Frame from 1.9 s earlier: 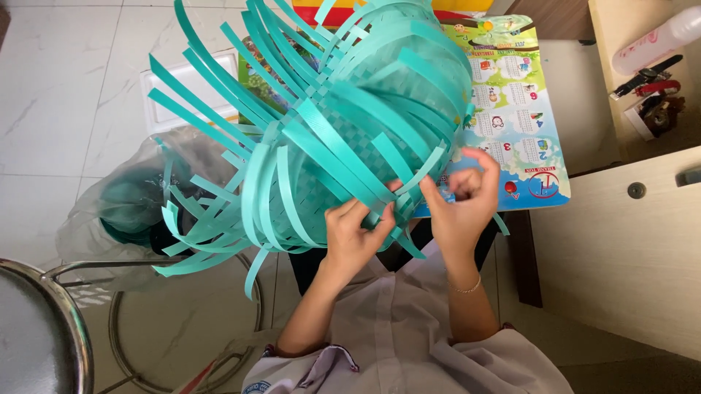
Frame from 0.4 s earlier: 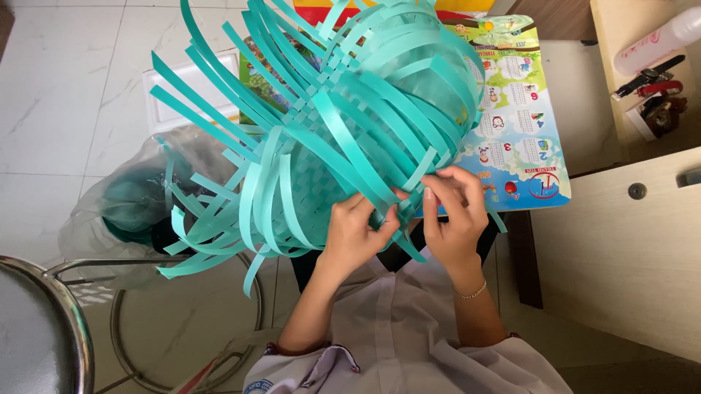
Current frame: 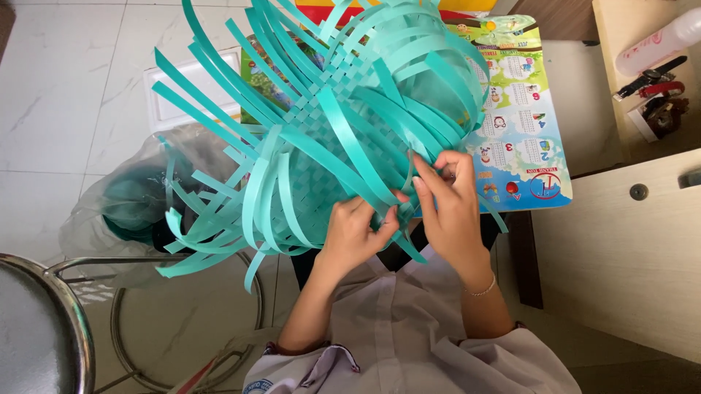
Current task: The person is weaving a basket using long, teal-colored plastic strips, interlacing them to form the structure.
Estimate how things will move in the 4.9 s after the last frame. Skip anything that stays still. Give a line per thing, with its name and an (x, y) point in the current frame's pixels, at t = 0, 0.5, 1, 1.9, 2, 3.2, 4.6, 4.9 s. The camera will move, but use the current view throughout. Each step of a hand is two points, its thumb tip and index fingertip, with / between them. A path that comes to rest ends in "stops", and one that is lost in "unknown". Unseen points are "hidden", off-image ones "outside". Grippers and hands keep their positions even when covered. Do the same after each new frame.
teal woven plastic basket: (356, 134) (354, 133) (354, 134) (356, 135) (355, 136) (357, 136) (365, 138) (371, 136)
left hand: (390, 206)/(399, 197) (385, 195)/(385, 197) (392, 203)/(388, 210) (395, 203)/(395, 195) (396, 204)/(395, 197) (396, 206)/(396, 194) (411, 206)/(391, 197) (405, 218)/(391, 178)
right hand: (423, 174)/(414, 154) (422, 190)/(427, 189) (414, 179)/(422, 160) (423, 168)/(417, 155) (434, 167)/(429, 151) (449, 176)/(441, 163) (433, 191)/(426, 186) (429, 210)/(426, 201)

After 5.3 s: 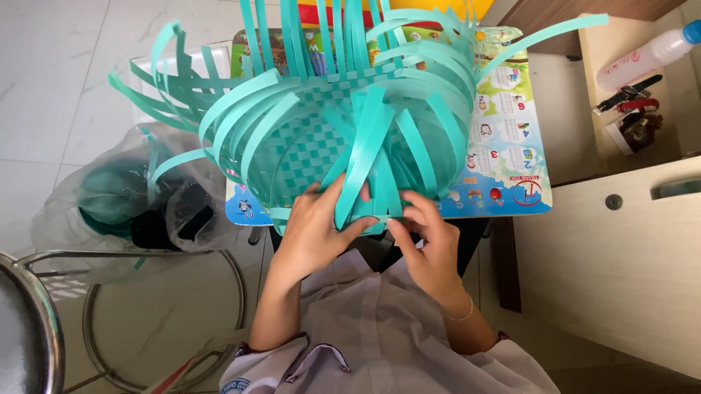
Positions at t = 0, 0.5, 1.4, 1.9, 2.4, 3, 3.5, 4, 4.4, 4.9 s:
left hand: (369, 226)/(360, 171) (370, 221)/(364, 190) (374, 217)/(369, 187) (371, 208)/(367, 187) (373, 207)/(364, 174) (365, 204)/(353, 154) (364, 195)/(353, 150) (361, 192)/(349, 179) (368, 199)/(348, 151) (381, 217)/(365, 151)
right hand: (392, 218)/(401, 193) (388, 215)/(395, 206) (387, 222)/(394, 213) (396, 221)/(425, 233) (384, 212)/(394, 207) (401, 198)/(396, 196) (414, 193)/(408, 194) (411, 200)/(408, 199) (405, 184)/(404, 177) (399, 189)/(401, 187)

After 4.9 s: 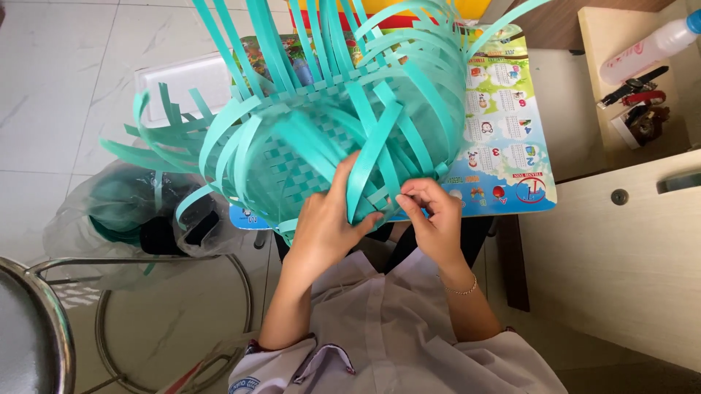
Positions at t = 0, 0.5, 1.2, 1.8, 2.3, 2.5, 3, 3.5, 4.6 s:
teal woven plastic basket: (340, 134) (339, 133) (343, 130) (342, 136) (340, 138) (342, 137) (344, 138) (341, 136) (353, 140)
left hand: (378, 221)/(360, 156) (371, 217)/(361, 162) (379, 221)/(372, 175) (390, 232)/(361, 144) (364, 181)/(345, 143) (361, 168)/(332, 115) (260, 199)/(210, 180) (361, 202)/(325, 160) (340, 224)/(311, 155)
right hand: (397, 192)/(399, 190) (394, 192)/(396, 190) (407, 196)/(403, 186) (387, 190)/(396, 181) (392, 190)/(401, 189) (393, 183)/(401, 186) (392, 183)/(402, 186) (391, 197)/(400, 195) (407, 188)/(425, 187)

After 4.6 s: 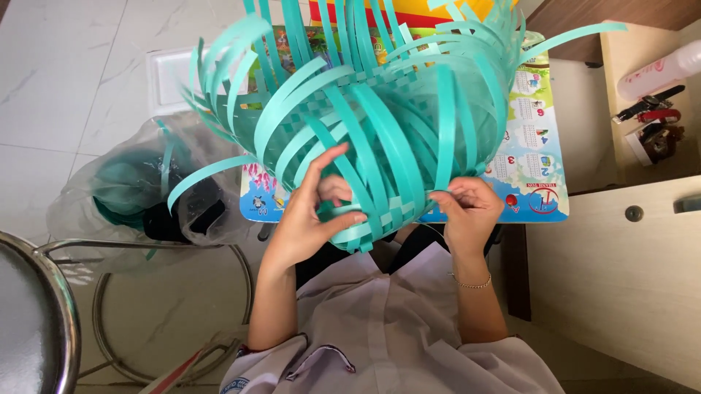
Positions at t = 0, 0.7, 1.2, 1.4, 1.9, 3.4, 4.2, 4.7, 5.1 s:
teal woven plastic basket: (381, 137) (383, 134) (386, 132) (380, 138) (368, 143) (397, 185) (441, 171) (466, 104) (473, 107)
left hand: (364, 221)/(340, 149) (330, 180)/(285, 141) (461, 181)/(466, 170) (445, 183)/(455, 165) (412, 189)/(409, 190) (342, 227)/(359, 212) (383, 254)/(379, 226) (409, 255)/(388, 195) (405, 217)/(408, 195)
right hand: (429, 189)/(447, 189) (445, 189)/(467, 191) (438, 183)/(456, 189) (432, 195)/(452, 194) (470, 200)/(487, 199) (560, 221)/(540, 205) (492, 265)/(523, 248) (527, 189)/(536, 186) (463, 182)/(483, 161)

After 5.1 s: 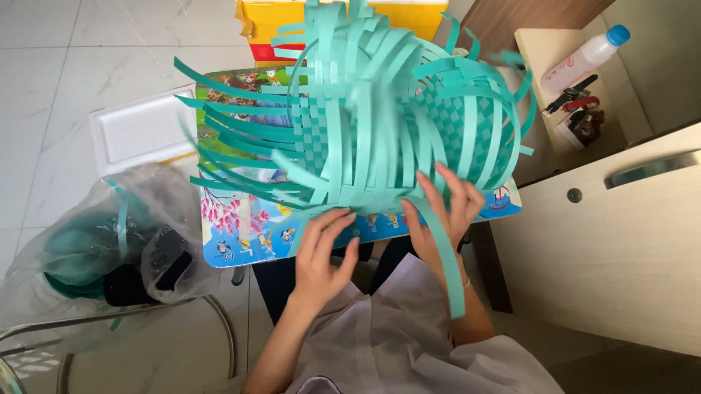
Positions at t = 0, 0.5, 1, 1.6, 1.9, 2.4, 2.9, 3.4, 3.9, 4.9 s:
teal woven plastic basket: (396, 126) (386, 118) (372, 110) (340, 105) (329, 104) (326, 100) (322, 84) (357, 88) (335, 88) (353, 89)
left hand: (357, 237)/(354, 216) (336, 162)/(331, 144) (316, 162)/(359, 84) (287, 103)/(277, 8) (293, 93)/(281, 16) (297, 99)/(291, 33) (235, 27)/(244, 4) (361, 137)/(367, 87) (374, 143)/(381, 92) (367, 139)/(401, 104)
right hand: (401, 195)/(416, 173) (386, 169)/(400, 168) (394, 159)/(397, 157) (395, 179)/(398, 165) (423, 125)/(435, 85) (350, 89)/(361, 54) (365, 35)/(377, 12) outside (396, 10)/outside (394, 179)/(393, 167)

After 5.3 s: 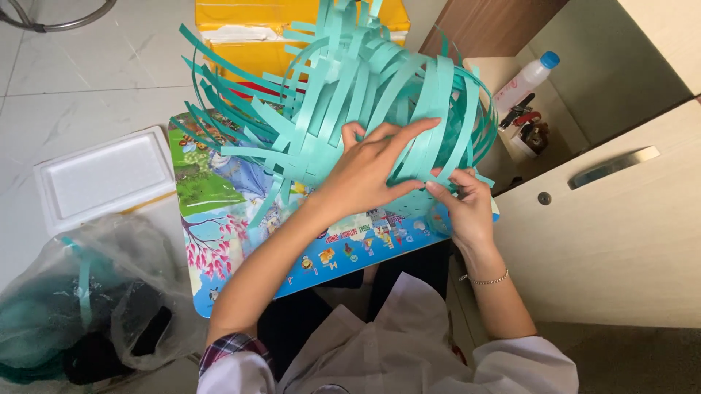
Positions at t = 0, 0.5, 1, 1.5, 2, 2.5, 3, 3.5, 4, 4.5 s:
teal woven plastic basket: (378, 115) (383, 122) (383, 122) (381, 121) (382, 123) (383, 125) (384, 126) (384, 124) (386, 123) (390, 125)
left hand: (418, 187)/(434, 121) (430, 179)/(438, 126) (425, 182)/(428, 120) (408, 163)/(413, 153) (409, 171)/(405, 172) (415, 174)/(404, 178) (404, 194)/(424, 163) (415, 170)/(418, 163) (415, 174)/(433, 141) (417, 196)/(433, 133)
right hand: (430, 184)/(433, 169) (447, 174)/(444, 168) (440, 183)/(437, 181) (526, 182)/(497, 176) (444, 196)/(451, 174) (436, 193)/(436, 186) (433, 195)/(432, 186) (457, 189)/(478, 180) (425, 178)/(441, 167) (433, 167)/(446, 156)

